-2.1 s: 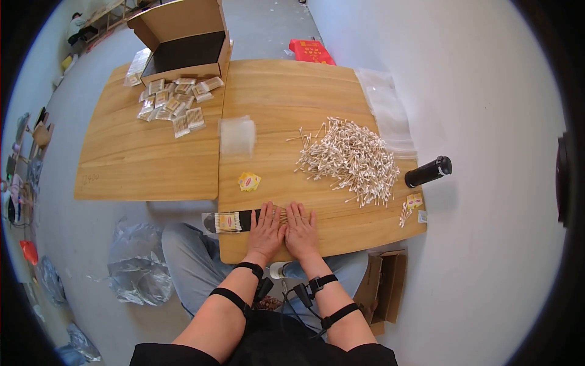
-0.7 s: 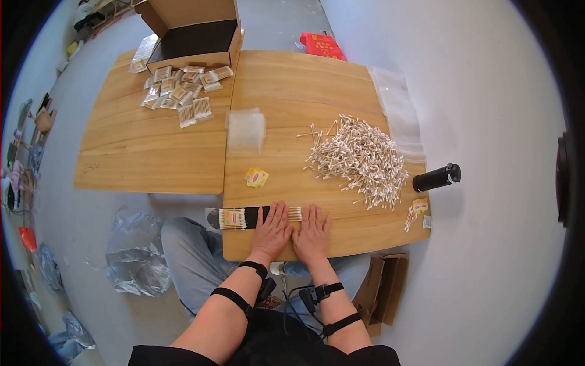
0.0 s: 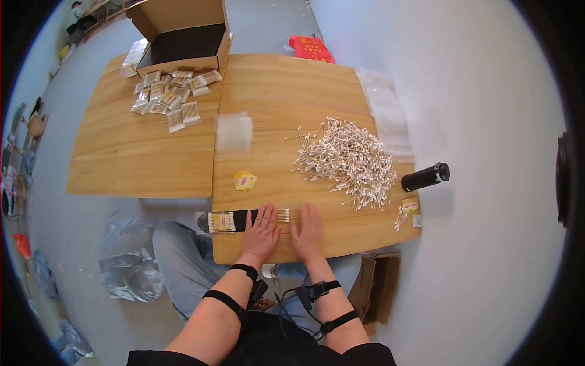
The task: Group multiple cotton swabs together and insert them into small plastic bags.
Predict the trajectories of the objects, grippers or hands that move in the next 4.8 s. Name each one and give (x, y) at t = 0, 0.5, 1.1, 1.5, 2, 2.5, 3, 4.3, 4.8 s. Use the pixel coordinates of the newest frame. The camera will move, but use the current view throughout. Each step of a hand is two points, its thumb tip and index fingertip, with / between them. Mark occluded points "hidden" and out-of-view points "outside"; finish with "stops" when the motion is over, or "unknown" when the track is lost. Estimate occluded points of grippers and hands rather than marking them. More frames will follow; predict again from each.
right hand: (294, 225)/(302, 206) (314, 215)/(319, 204) (289, 207)/(283, 204) (298, 201)/(293, 197) (288, 208)/(281, 205) (298, 223)/(300, 214) (300, 233)/(302, 226) (241, 228)/(243, 226) (252, 229)/(253, 226)

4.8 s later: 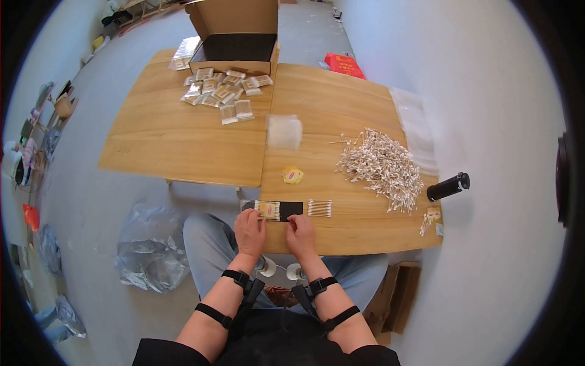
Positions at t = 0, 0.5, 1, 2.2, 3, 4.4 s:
left hand: (264, 221)/(259, 214) (316, 218)/(313, 198) stops
right hand: (290, 223)/(292, 221) (335, 223)/(332, 219) (332, 226)/(328, 219) (329, 221)/(327, 211) (360, 216)/(365, 214) (329, 199)/(325, 195)

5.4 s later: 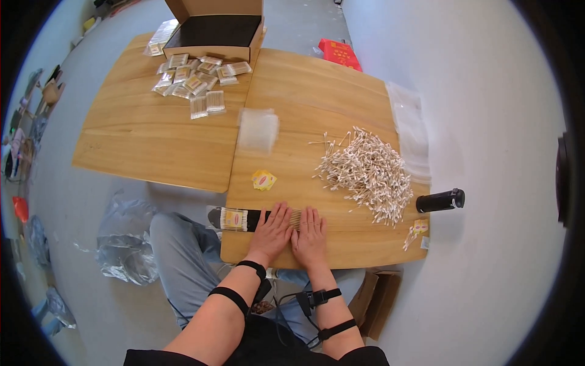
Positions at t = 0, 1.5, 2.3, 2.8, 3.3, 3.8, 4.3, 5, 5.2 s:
row of cotton swabs: (294, 220) (281, 215) (255, 217) (251, 216) (255, 218) (247, 218) hidden hidden hidden
left hand: (291, 229)/(288, 208) (223, 200)/(218, 193) (227, 200)/(227, 197) (226, 200)/(225, 196) (222, 198)/(223, 209) (224, 200)/(223, 211) (223, 200)/(222, 211) (218, 197)/(215, 208) (204, 197)/(202, 198)
right hand: (295, 231)/(304, 211) (285, 225)/(294, 205) (255, 228)/(261, 206) (251, 227)/(260, 206) (253, 234)/(266, 207) (241, 234)/(256, 208) (242, 241)/(258, 214) (239, 226)/(255, 202) (287, 203)/(301, 184)

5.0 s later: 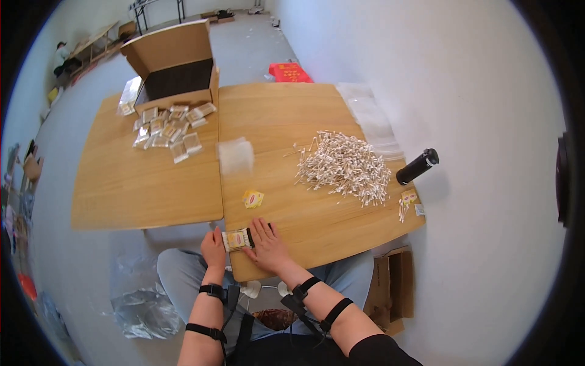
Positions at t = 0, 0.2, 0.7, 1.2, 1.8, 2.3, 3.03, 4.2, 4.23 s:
small bunch of cotton swabs: hidden hidden hidden (291, 225) (295, 235) stops
left hand: (218, 228)/(217, 239) (205, 231)/(204, 232) (285, 238)/(280, 224) (285, 236)/(282, 227) (278, 233)/(275, 229) (277, 234)/(276, 226) (278, 234)/(278, 226) (284, 234)/(280, 230) (284, 234)/(281, 230)
right hand: (244, 248)/(253, 222) (281, 216)/(289, 196) (304, 228)/(308, 213) (304, 226)/(299, 215) (307, 236)/(308, 234) (304, 239)/(303, 236) (315, 228)/(315, 218) (318, 213)/(318, 206) (317, 216)/(316, 209)

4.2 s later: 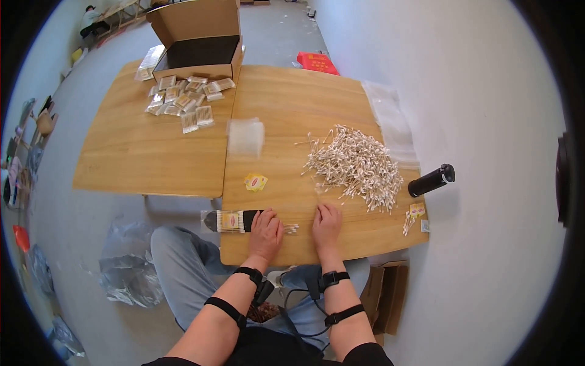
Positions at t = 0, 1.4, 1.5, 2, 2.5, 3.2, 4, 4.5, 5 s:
left hand: (281, 223)/(278, 219) (280, 221)/(277, 211) (279, 221)/(277, 214) (281, 222)/(279, 213) (281, 223)/(279, 218) (282, 222)/(280, 216) (284, 223)/(281, 211) (290, 232)/(295, 215) (289, 234)/(289, 217)
right hand: (319, 211)/(319, 204) (297, 208)/(298, 200) (297, 201)/(299, 194) (303, 214)/(301, 206) (313, 210)/(315, 201) (297, 209)/(298, 203) (304, 200)/(305, 198) (322, 214)/(329, 209) (322, 217)/(328, 213)

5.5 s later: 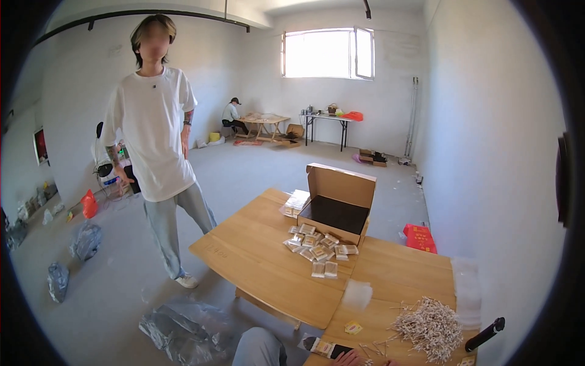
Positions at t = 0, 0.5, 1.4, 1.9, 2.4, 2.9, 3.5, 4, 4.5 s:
small bunch of cotton swabs: (367, 361) (366, 361) (364, 362) (368, 365) (356, 360) (356, 362) (362, 363) stops
right hand: (385, 363)/(389, 362) (385, 363)/(390, 360) (384, 363)/(391, 360) (384, 364)/(388, 362) outside/(407, 363) unknown

